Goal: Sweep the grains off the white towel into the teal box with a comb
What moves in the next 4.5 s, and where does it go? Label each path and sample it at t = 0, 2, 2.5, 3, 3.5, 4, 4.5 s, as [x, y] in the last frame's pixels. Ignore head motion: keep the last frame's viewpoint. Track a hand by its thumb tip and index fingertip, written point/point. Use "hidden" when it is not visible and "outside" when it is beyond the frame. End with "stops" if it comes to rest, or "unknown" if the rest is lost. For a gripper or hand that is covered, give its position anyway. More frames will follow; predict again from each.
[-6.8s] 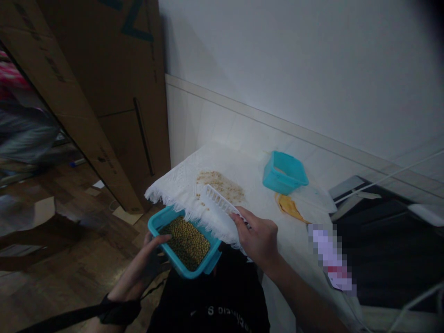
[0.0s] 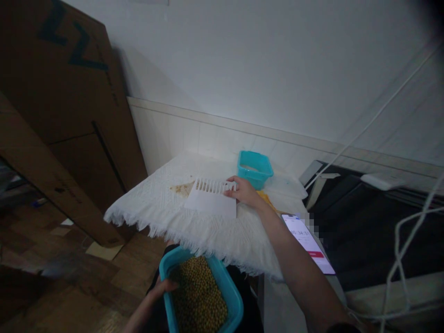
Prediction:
white plastic comb-like scraper: [212, 196] [200, 172] [227, 176] [225, 186] [225, 188] [219, 189] [209, 196]
teal box of beans: [200, 292] hidden hidden [194, 284] stops
right hand: [223, 194]/[224, 185] [209, 171]/[206, 171] [235, 180]/[233, 178] [233, 192]/[232, 194] [235, 192]/[233, 193] [232, 193]/[230, 193] [226, 198]/[219, 198]

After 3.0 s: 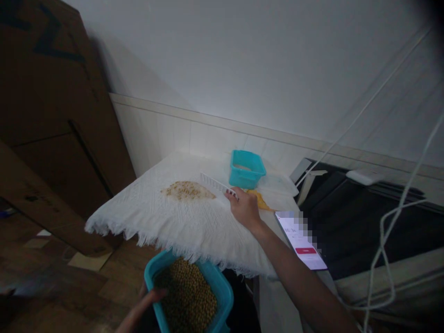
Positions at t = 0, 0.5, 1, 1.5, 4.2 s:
white plastic comb-like scraper: [218, 188] [218, 189] [212, 191] [202, 199] [200, 211]
left hand: [163, 286]/[171, 266] [164, 283]/[167, 271] [163, 284]/[164, 273] [161, 285]/[164, 272] [155, 277]/[162, 267]
right hand: [227, 194]/[225, 195] [229, 193]/[227, 194] [225, 194]/[223, 194] [220, 200]/[213, 200] [215, 212]/[213, 213]

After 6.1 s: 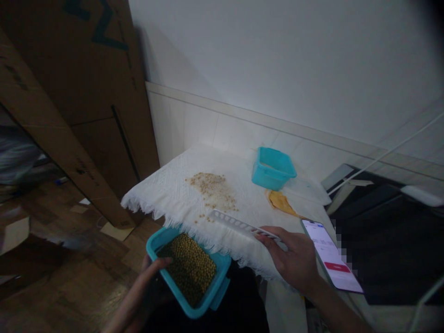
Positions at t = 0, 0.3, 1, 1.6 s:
white plastic comb-like scraper: [240, 230] [235, 242] [252, 218] [241, 215]
right hand: [260, 233]/[255, 234] [259, 245]/[251, 243] [269, 221]/[265, 223] [259, 219]/[254, 222]

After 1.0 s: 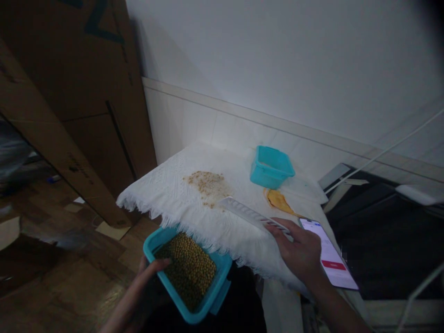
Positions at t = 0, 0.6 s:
white plastic comb-like scraper: [251, 217] [240, 214]
right hand: [268, 220]/[263, 222] [258, 218]/[253, 221]

